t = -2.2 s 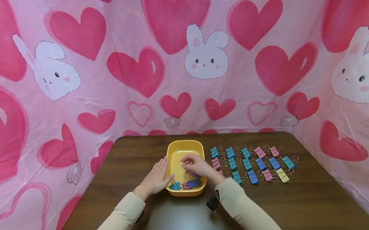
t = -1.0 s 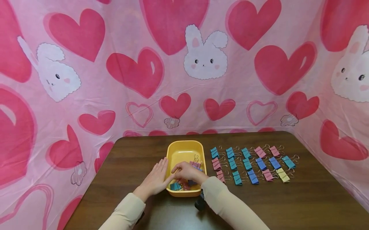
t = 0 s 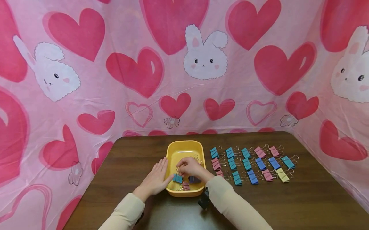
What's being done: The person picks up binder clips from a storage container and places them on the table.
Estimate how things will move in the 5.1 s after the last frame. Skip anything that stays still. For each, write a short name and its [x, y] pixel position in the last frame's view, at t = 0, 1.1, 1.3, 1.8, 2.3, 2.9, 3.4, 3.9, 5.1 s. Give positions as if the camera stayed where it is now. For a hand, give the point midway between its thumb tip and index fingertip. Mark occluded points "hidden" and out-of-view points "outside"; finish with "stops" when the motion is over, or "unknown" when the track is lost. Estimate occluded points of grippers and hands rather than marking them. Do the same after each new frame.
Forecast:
teal binder clip: [178, 179] [191, 164] [200, 159] [230, 145] [261, 145] [287, 160] [299, 168] [298, 175] [297, 175]
right hand: [176, 171] [194, 157] [205, 152] [237, 139] [273, 140] [299, 155] [311, 165] [310, 171] [277, 135]

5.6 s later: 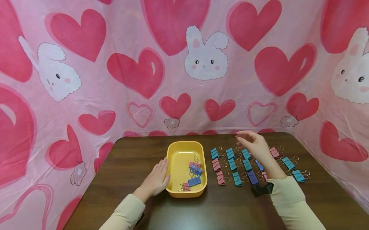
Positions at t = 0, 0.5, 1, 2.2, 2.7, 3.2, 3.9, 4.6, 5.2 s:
blue binder clip: [194, 181] [194, 181] [194, 181] [194, 182] [193, 177] [197, 170] [217, 181] [224, 192] [224, 193]
right hand: [238, 137] [210, 149] [195, 163] [192, 177] [192, 172] [200, 165] [222, 176] [229, 189] [232, 188]

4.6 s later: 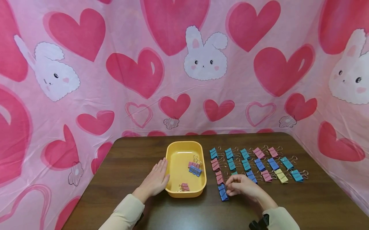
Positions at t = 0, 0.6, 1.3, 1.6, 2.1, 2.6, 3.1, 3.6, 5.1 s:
blue binder clip: [195, 171] [195, 171] [195, 171] [195, 171] [195, 171] [195, 171] [195, 171] [192, 174] [216, 172]
right hand: [228, 189] [231, 188] [230, 170] [221, 162] [206, 158] [198, 163] [194, 165] [191, 169] [221, 166]

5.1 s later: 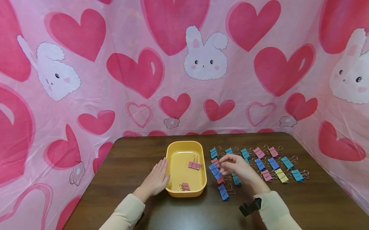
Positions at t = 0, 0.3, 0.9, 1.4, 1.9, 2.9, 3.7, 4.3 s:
blue binder clip: [216, 171] [227, 174] [242, 188] [241, 193] stops
right hand: [221, 165] [233, 169] [249, 183] [249, 189] [251, 181] [211, 151] [192, 154] [192, 160]

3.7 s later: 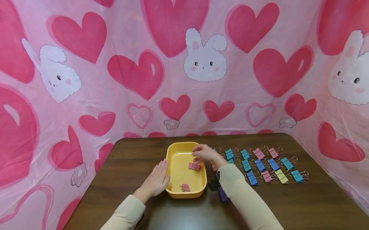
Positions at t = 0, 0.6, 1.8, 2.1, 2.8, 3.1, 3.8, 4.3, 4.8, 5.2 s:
large pink binder clip: [194, 167] [194, 169] [193, 173] [194, 173] [197, 163] [205, 162] [232, 170] [249, 179] [259, 188] [258, 194]
right hand: [192, 155] [192, 160] [193, 165] [193, 163] [199, 153] [209, 152] [240, 160] [257, 170] [266, 181] [267, 187]

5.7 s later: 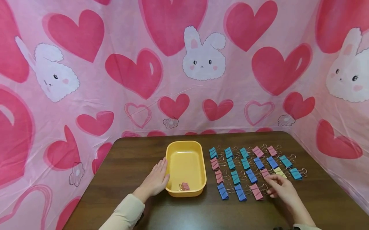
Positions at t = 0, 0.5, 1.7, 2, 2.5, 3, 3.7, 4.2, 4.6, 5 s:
small pink binder clip: [185, 186] [185, 186] [185, 186] [185, 186] [185, 186] [185, 187] [184, 186] [192, 176] [204, 170] [217, 169]
right hand: [268, 181] [261, 160] [197, 162] [188, 172] [179, 184] [179, 190] [180, 184] [192, 171] [207, 164] [220, 163]

